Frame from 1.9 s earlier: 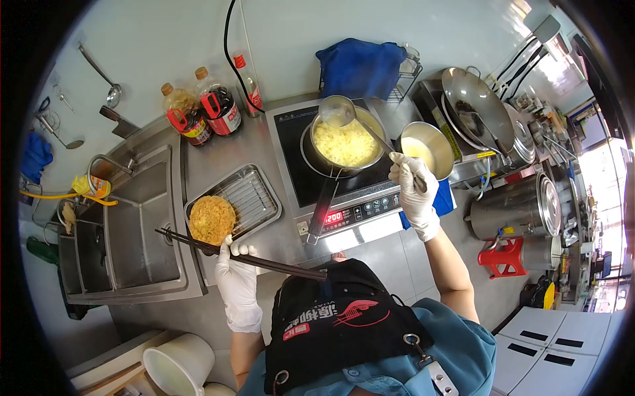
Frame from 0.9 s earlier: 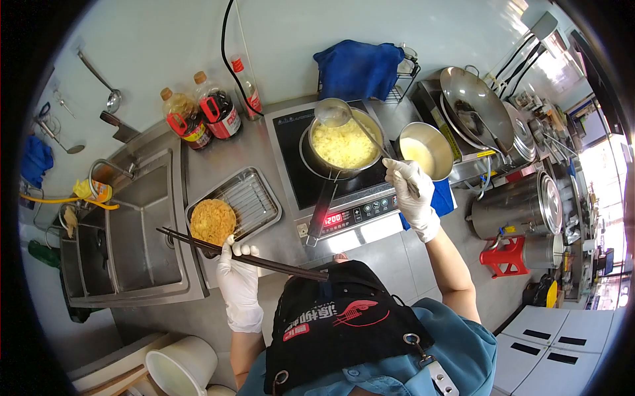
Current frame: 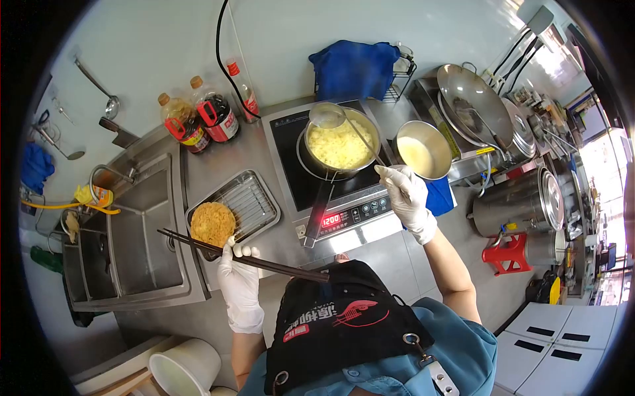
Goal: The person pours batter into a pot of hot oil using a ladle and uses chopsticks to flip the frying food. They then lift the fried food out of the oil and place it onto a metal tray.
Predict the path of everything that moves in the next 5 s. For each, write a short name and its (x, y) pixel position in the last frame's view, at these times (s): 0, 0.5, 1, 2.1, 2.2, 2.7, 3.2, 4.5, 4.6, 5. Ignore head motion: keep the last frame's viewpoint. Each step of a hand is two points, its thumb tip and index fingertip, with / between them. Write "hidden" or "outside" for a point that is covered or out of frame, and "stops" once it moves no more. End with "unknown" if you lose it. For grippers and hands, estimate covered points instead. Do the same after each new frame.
metal ladle: (354, 129) (368, 117) (358, 125) (353, 128) (353, 127) (354, 116) (342, 134) (421, 167) stops
long dark chopsticks: (243, 257) (244, 258) (242, 260) (244, 258) (244, 258) (244, 258) (245, 257) (383, 199) (399, 191) (430, 188)
left hand: (224, 245)/(230, 239) (225, 246)/(231, 241) (223, 248)/(229, 242) (227, 246)/(233, 239) (227, 246)/(233, 239) (228, 245)/(234, 239) (227, 245)/(233, 239) (364, 183)/(388, 176) (389, 177)/(415, 169) (445, 190)/(447, 177)
right hand: (385, 178)/(380, 168) (403, 159)/(399, 148) (379, 175)/(375, 163) (376, 187)/(370, 174) (376, 186)/(371, 173) (377, 186)/(372, 173) (365, 191)/(360, 179) (455, 195)/(452, 191) (445, 210)/(444, 197) (475, 212)/(458, 199)

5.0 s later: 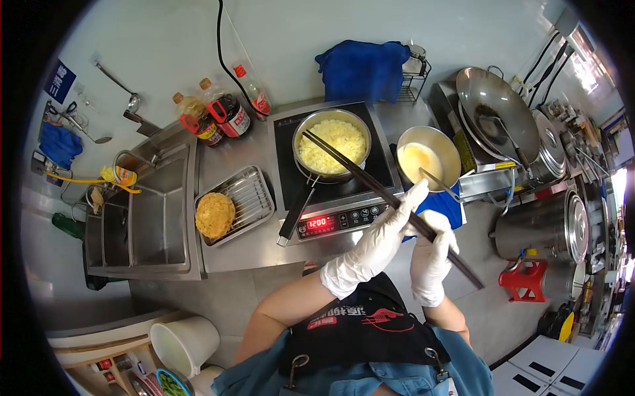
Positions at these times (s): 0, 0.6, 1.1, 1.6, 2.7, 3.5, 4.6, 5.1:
long dark chopsticks: (393, 201) (390, 168) (373, 160) (374, 158) (373, 155) (373, 155) (385, 161) (372, 161)
left hand: (405, 206)/(421, 190) (233, 230)/(242, 224) (230, 223)/(239, 218) (232, 221)/(242, 215) (233, 219)/(242, 214) (234, 216)/(244, 211) (241, 212)/(249, 207) (242, 210)/(251, 206)
right hand: (448, 236)/(431, 217) (433, 179)/(427, 171) (405, 160)/(398, 158) (401, 156)/(393, 155) (398, 153)/(393, 150) (399, 153)/(395, 149) (422, 158)/(412, 155) (376, 174)/(373, 162)

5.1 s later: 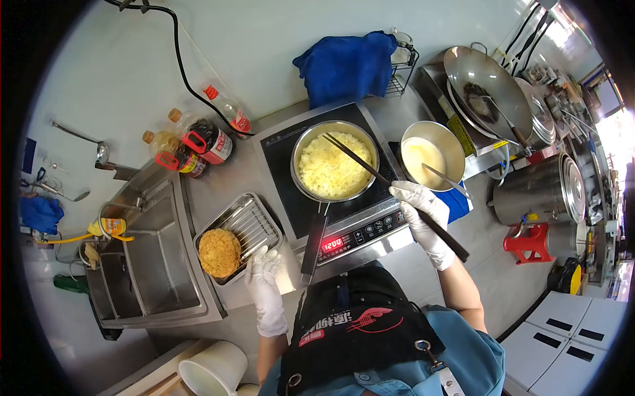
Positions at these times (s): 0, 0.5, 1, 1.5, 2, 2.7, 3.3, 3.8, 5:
long dark chopsticks: (395, 190) (388, 194) (382, 197) (379, 210) (378, 208) (378, 209) (395, 197) (385, 197) (391, 200)

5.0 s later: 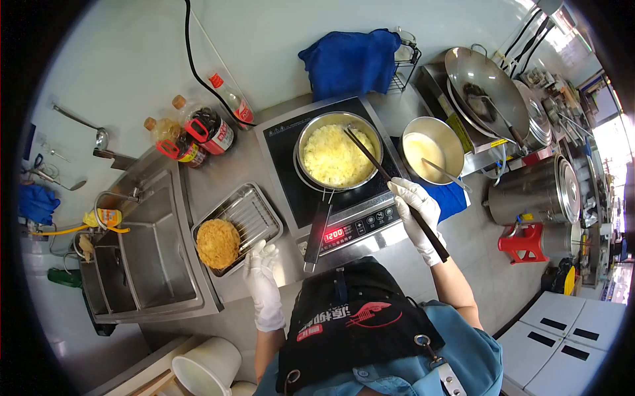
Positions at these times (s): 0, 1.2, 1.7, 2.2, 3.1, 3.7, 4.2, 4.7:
long dark chopsticks: (397, 187) (398, 187) (385, 184) (399, 184) (392, 178) (391, 170) stops
right hand: (396, 198)/(394, 187) (399, 200)/(398, 189) (382, 194)/(380, 181) (400, 196)/(398, 184) (401, 187)/(397, 177) (420, 169)/(408, 163) unknown

